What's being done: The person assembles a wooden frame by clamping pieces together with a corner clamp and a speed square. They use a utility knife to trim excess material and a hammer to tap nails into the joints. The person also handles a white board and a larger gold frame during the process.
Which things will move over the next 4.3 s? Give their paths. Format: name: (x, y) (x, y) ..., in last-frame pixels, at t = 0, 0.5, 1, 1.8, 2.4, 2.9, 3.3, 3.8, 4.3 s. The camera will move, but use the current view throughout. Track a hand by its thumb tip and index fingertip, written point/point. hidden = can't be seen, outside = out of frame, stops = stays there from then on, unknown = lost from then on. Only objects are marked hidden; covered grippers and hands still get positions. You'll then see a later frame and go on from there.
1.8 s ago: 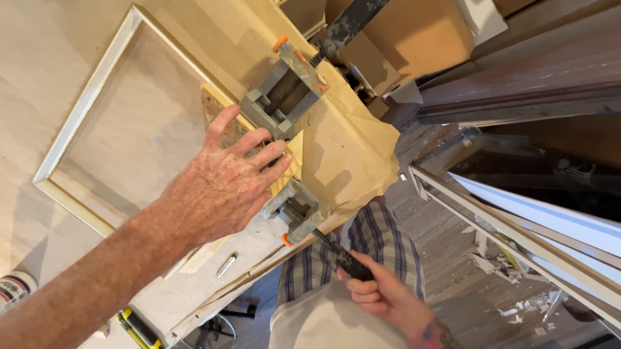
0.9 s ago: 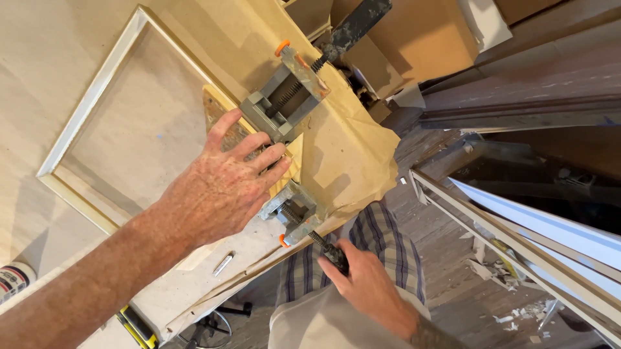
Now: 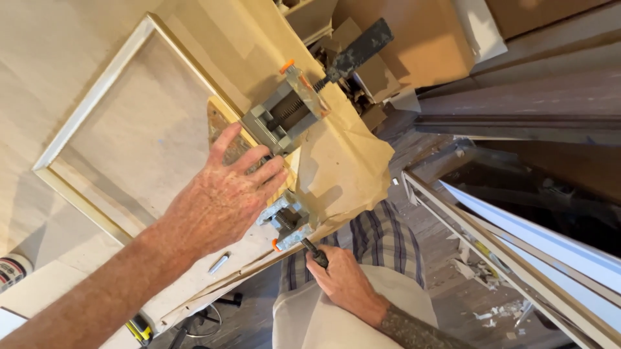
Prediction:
paint-stained triangular block: (223, 131) (220, 131) (235, 166) stops
gray strip of nails: (219, 263) (219, 263) (219, 263) (219, 263) (219, 263) (219, 263) (219, 263) (219, 264) (226, 274)
black clamp screw handle: (317, 255) (315, 253) (310, 299) (332, 271) (329, 288) stops
left hand: (264, 198)/(281, 172) (258, 209)/(285, 173) (320, 302)/(312, 303) (343, 289)/(332, 272) (243, 348)/(241, 311) outside outside (214, 302)/(203, 291) (221, 306)/(215, 297)
right hand: (308, 257)/(320, 271) (310, 266)/(327, 278) (316, 220)/(317, 187) (283, 176)/(281, 155) (304, 318)/(283, 268) outside outside outside outside

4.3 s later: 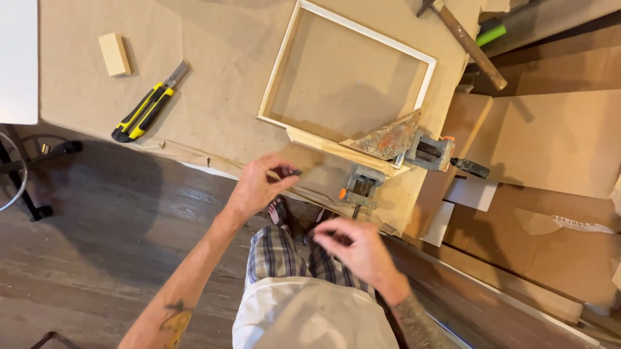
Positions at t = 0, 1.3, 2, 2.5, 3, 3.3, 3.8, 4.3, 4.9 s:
gray strip of nails: (287, 173) (354, 280) (359, 293) (360, 294) (354, 292) (346, 285) (341, 261) (311, 204) (290, 162)
left hand: (298, 183)/(298, 174) (357, 301)/(359, 290) (360, 318)/(360, 307) (359, 316)/(361, 305) (351, 314)/(352, 302) (342, 300)/(347, 290) (335, 266)/(339, 263) (298, 174)/(302, 163) (366, 178)/(366, 174)
right hand: (319, 240)/(314, 235) (371, 283)/(373, 286) (373, 314)/(372, 318) (407, 294)/(406, 321) (361, 318)/(349, 308) (350, 305)/(340, 295) (345, 268)/(345, 261) (378, 214)/(374, 214) (431, 184)/(428, 180)

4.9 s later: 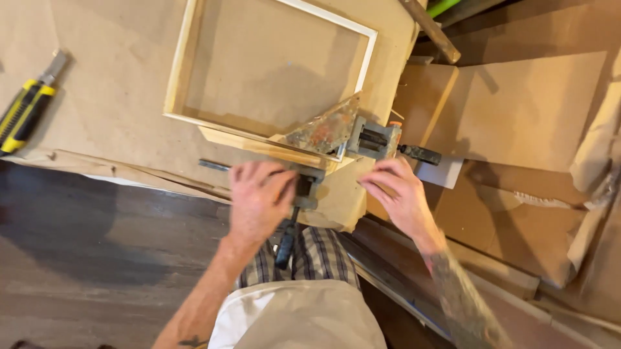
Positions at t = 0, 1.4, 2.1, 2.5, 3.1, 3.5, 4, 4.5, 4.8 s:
wooden-handled hammer: (430, 29) (430, 29) (430, 29) (427, 99) (424, 188) (378, 202) (388, 201) (381, 200) (382, 200)
left hand: (293, 179)/(292, 176) (335, 150)/(334, 160) (333, 151)/(335, 161) (332, 151)/(337, 159) (341, 159)/(335, 162) (339, 161)/(335, 162) stops
right hand: (364, 182)/(361, 177) (347, 153)/(346, 151) (350, 151)/(349, 148) unknown

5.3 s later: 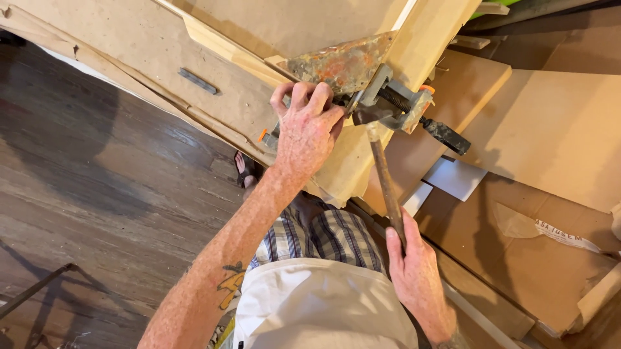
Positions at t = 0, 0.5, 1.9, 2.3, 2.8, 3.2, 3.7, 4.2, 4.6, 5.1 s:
wooden-handled hammer: (383, 174) (450, 204) (417, 181) (414, 190) (383, 178) (401, 175) (457, 177) outside stops
black clamp screw handle: hidden (255, 210) (255, 210) (255, 210) (255, 210) (255, 210) (259, 204) (262, 197) (265, 192) (268, 184)
black clamp screw handle: (447, 136) (447, 136) (447, 136) (447, 136) (447, 136) (447, 136) (447, 136) (447, 136) (441, 131) (427, 127)
left hand: (339, 113)/(337, 116) (339, 144)/(353, 61) (336, 138)/(353, 63) (333, 137)/(354, 63) (334, 138)/(354, 63) (333, 138)/(353, 64) (332, 130)/(352, 74) (340, 159)/(354, 128) (294, 196)/(267, 208) (284, 186)/(273, 201)
right hand: (390, 233)/(395, 209) (421, 280)/(428, 247) (390, 244)/(386, 240) (388, 246)/(387, 244) (383, 235)/(380, 238) (387, 243)/(383, 241) (451, 241)/(433, 239) (495, 11)/(508, 2) (432, 112)/(443, 113) (415, 145)/(437, 153)

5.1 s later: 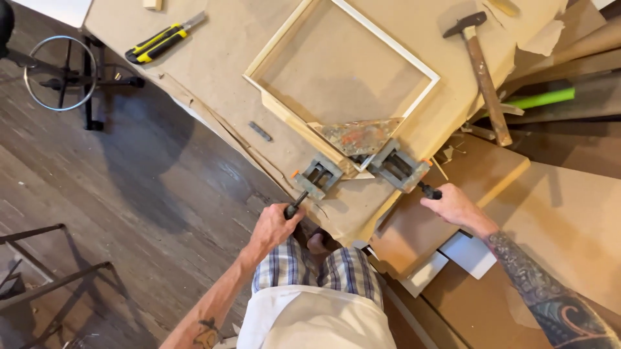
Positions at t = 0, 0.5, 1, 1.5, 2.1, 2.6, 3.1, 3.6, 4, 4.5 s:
paint-stained triangular block: (359, 137) (359, 137) (359, 137) (359, 137) (359, 137) (359, 137) (359, 137) (364, 131) (364, 90) (345, 86)
black clamp screw handle: (291, 210) (291, 210) (286, 225) (283, 228) (280, 230) (277, 227) (279, 221) (280, 215) (282, 209) (282, 209)
black clamp screw handle: (432, 192) (431, 190) (445, 203) (444, 202) (447, 206) (441, 206) (443, 204) stops
left hand: (304, 214)/(292, 225) (305, 219)/(289, 230) (291, 236)/(277, 226) (279, 222)/(286, 227) (276, 222)/(281, 249) (283, 235)/(274, 228) (314, 191)/(289, 162) (356, 162)/(354, 102) (349, 124)/(347, 51) (321, 123)/(307, 125)
right hand: (419, 205)/(437, 214) (432, 195)/(441, 199) (454, 196)/(435, 215) (444, 213)/(451, 212) (448, 213)/(451, 205) (452, 206)/(444, 208) (444, 211)/(466, 196) (450, 216)/(470, 205) (458, 186)/(475, 175) (417, 75)/(422, 60)

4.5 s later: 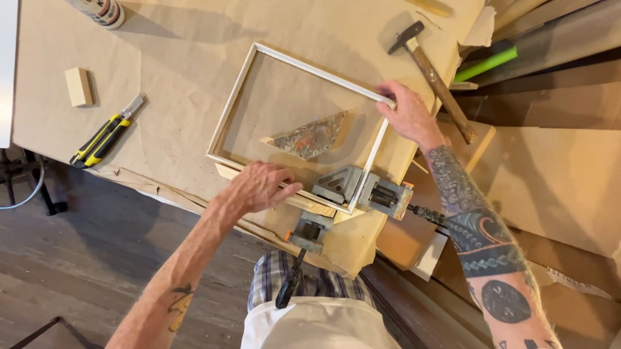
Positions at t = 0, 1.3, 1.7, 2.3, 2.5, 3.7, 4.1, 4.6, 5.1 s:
small gold and white wooden frame: (303, 128) hidden outside outside outside outside (80, 159) (233, 19) (227, 22)
right hand: (375, 107)/(376, 90) (442, 292)/(434, 278) outside/(347, 346) outside outside outside (384, 297)/(360, 308) unknown

